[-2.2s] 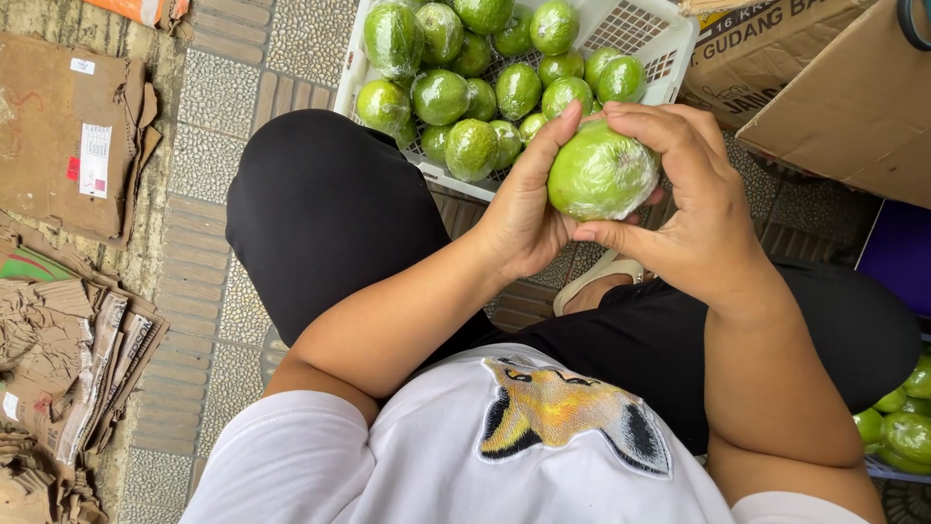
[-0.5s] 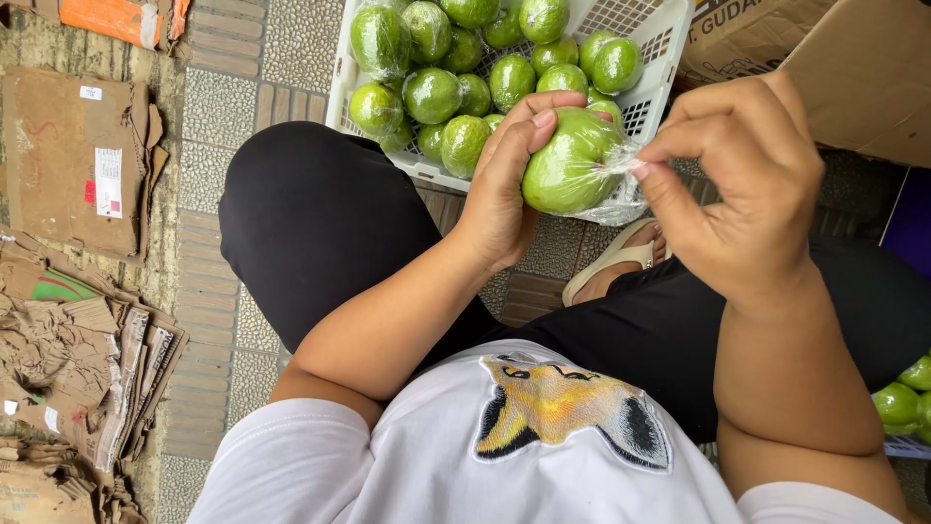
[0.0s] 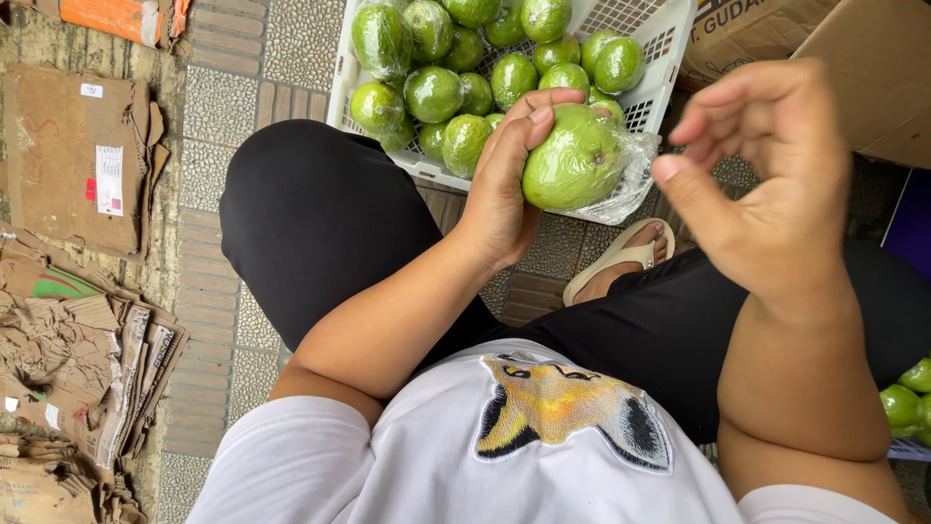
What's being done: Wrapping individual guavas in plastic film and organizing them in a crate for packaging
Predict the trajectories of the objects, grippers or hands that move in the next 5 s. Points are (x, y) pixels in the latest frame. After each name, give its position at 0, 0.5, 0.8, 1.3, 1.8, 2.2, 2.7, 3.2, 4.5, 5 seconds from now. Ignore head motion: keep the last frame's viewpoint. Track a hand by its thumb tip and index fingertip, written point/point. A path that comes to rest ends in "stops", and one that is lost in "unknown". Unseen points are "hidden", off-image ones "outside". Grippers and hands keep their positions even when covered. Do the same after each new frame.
large green guava in plastic film: (573, 157) (569, 153) (578, 156) (582, 168) (569, 150) (569, 151) (581, 157) (579, 150) (615, 171) (610, 203)
left hand: (547, 117)/(577, 101) (541, 112)/(574, 95) (553, 118)/(580, 98) (562, 129)/(591, 111) (538, 113)/(560, 89) (539, 110)/(566, 94) (559, 116)/(578, 98) (546, 109)/(565, 96) (594, 145)/(613, 95) (621, 201)/(648, 148)
right hand: (672, 141)/(718, 108) (663, 155)/(649, 165) (690, 132)/(642, 125) (628, 151)/(635, 148) (661, 143)/(693, 107) (705, 136)/(736, 106) (648, 173)/(664, 169) (646, 177)/(686, 119) (651, 129)/(651, 143) (629, 180)/(604, 182)

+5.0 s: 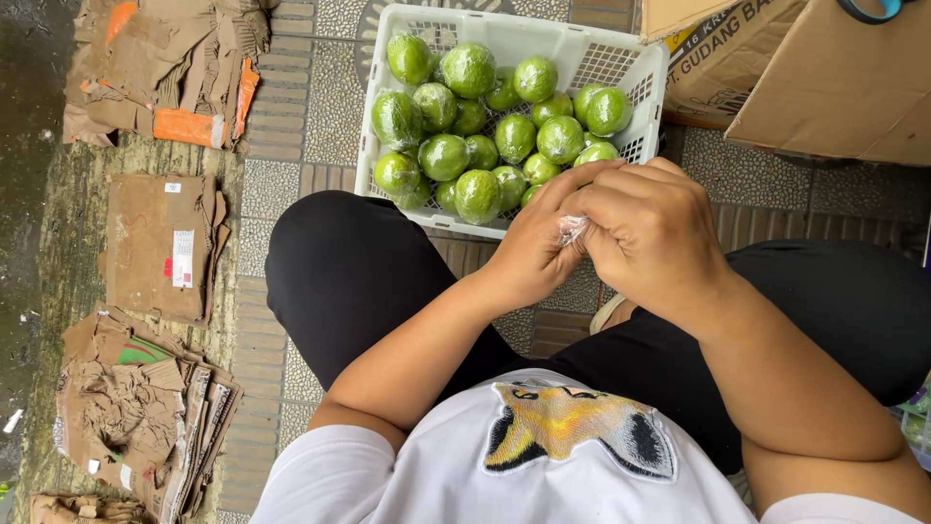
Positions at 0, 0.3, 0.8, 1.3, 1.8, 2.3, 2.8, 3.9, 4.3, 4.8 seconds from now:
large green guava in plastic film: (585, 233) (575, 206) (594, 197) (542, 194) (554, 202) (586, 201) (576, 195) (576, 208) (597, 206) (563, 163)
left hand: (596, 231)/(614, 183) (555, 172)/(574, 166) (525, 161)/(566, 150) (481, 153)/(504, 160) (497, 166)/(516, 175) (545, 178)/(538, 159) (539, 169)/(537, 166) (536, 196)/(543, 183) (547, 191)/(539, 188) (502, 143)/(584, 169)
right hand: (596, 211)/(572, 215) (538, 232)/(558, 158) (575, 236)/(615, 137) (517, 233)/(548, 161) (564, 183)/(554, 154) (609, 148)/(558, 155) (582, 161)/(566, 145) (560, 196)/(555, 179) (594, 190)/(572, 170) (597, 119)/(547, 105)

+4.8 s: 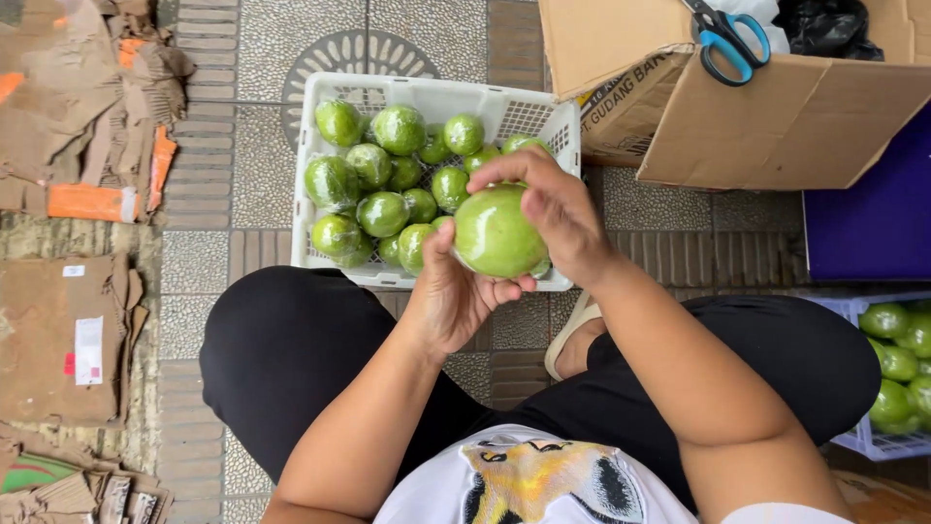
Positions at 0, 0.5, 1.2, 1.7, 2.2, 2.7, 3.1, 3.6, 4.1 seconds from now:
large green guava in plastic film: (500, 230) (466, 227) (488, 223) (497, 228) (505, 222) (502, 189) (499, 231) (481, 261) (478, 264)
left hand: (441, 215)/(519, 230) (412, 208)/(510, 197) (442, 197)/(524, 205) (452, 201)/(523, 203) (460, 191)/(528, 196) (467, 192)/(504, 176) (500, 252)/(482, 190) (498, 279)/(469, 216) (441, 283)/(466, 217)
right hand: (528, 194)/(479, 179) (606, 237)/(598, 230) (564, 215)/(561, 222) (585, 229)/(582, 230) (582, 251)/(586, 253) (588, 175)/(583, 171) (558, 274)/(544, 230) (520, 304)/(495, 242) (515, 290)/(510, 253)

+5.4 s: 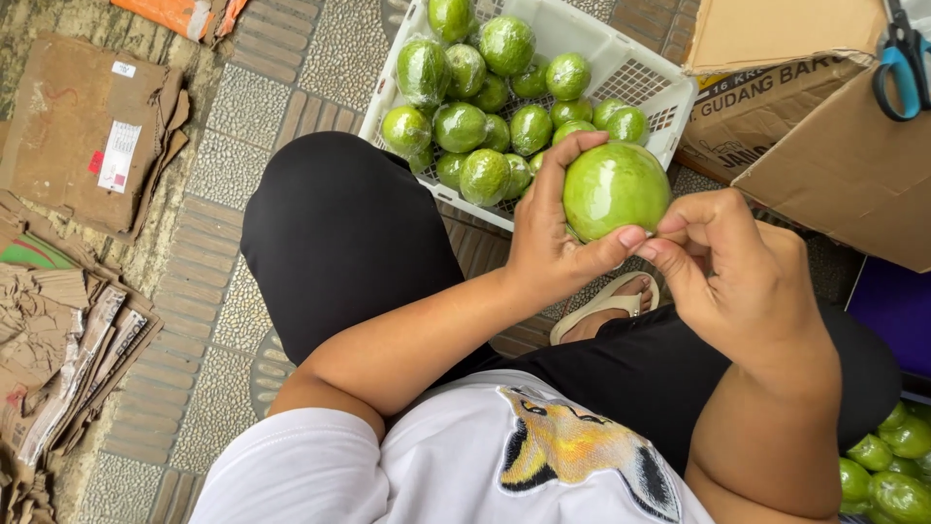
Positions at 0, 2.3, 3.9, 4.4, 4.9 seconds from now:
large green guava in plastic film: (615, 192) (506, 51) hidden hidden hidden
left hand: (636, 232)/(597, 142) (517, 26)/(493, 44) (525, 144)/(517, 93) (495, 132)/(517, 100) (521, 37)/(555, 66)

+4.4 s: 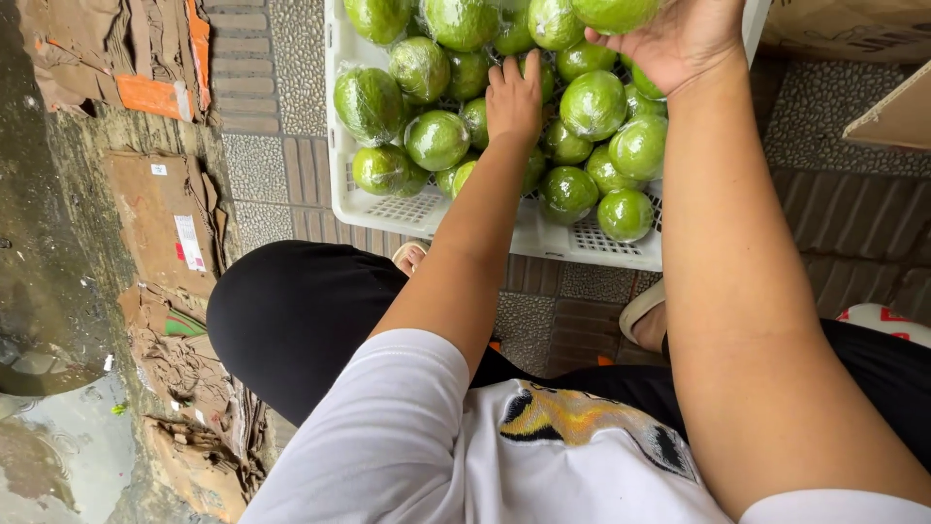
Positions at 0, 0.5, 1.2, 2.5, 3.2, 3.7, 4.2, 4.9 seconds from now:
large green guava in plastic film: hidden hidden (558, 358) (550, 411) (568, 426) (555, 380) (559, 399) (558, 383)
left hand: (515, 106)/(532, 54) (467, 55)/(531, 68) (481, 362)/(575, 287) (491, 327)/(545, 286) (516, 371)/(565, 311) (504, 358)/(549, 299) (505, 367)/(545, 300) (512, 369)/(550, 299)

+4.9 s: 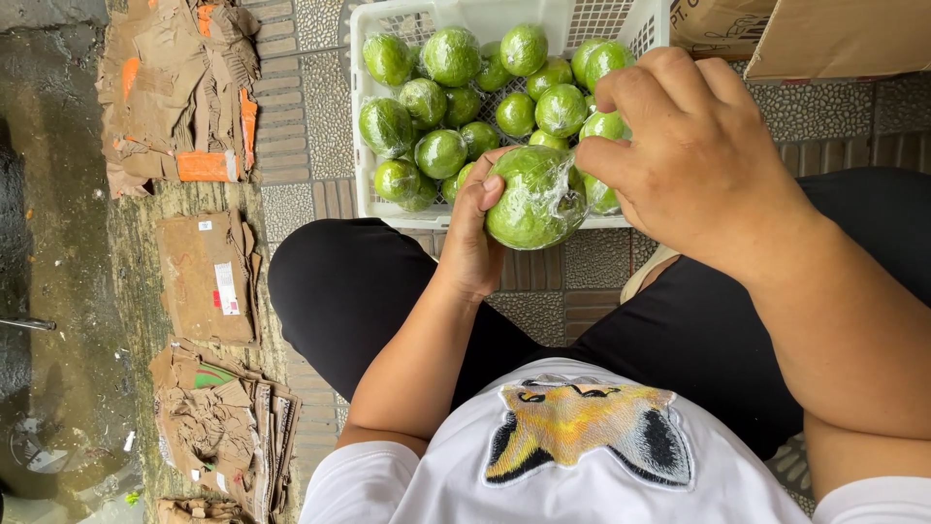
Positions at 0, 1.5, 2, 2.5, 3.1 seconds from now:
large green guava in plastic film: (534, 196) (501, 181) (498, 189) (496, 196) (533, 202)
left hand: (499, 183)/(523, 160) (481, 181)/(475, 150) (476, 201)/(467, 153) (487, 214)/(467, 153) (495, 193)/(525, 163)
right hand: (625, 142)/(610, 160) (564, 211)/(585, 192) (605, 152)/(626, 161) (592, 151)/(608, 156) (541, 195)/(554, 190)

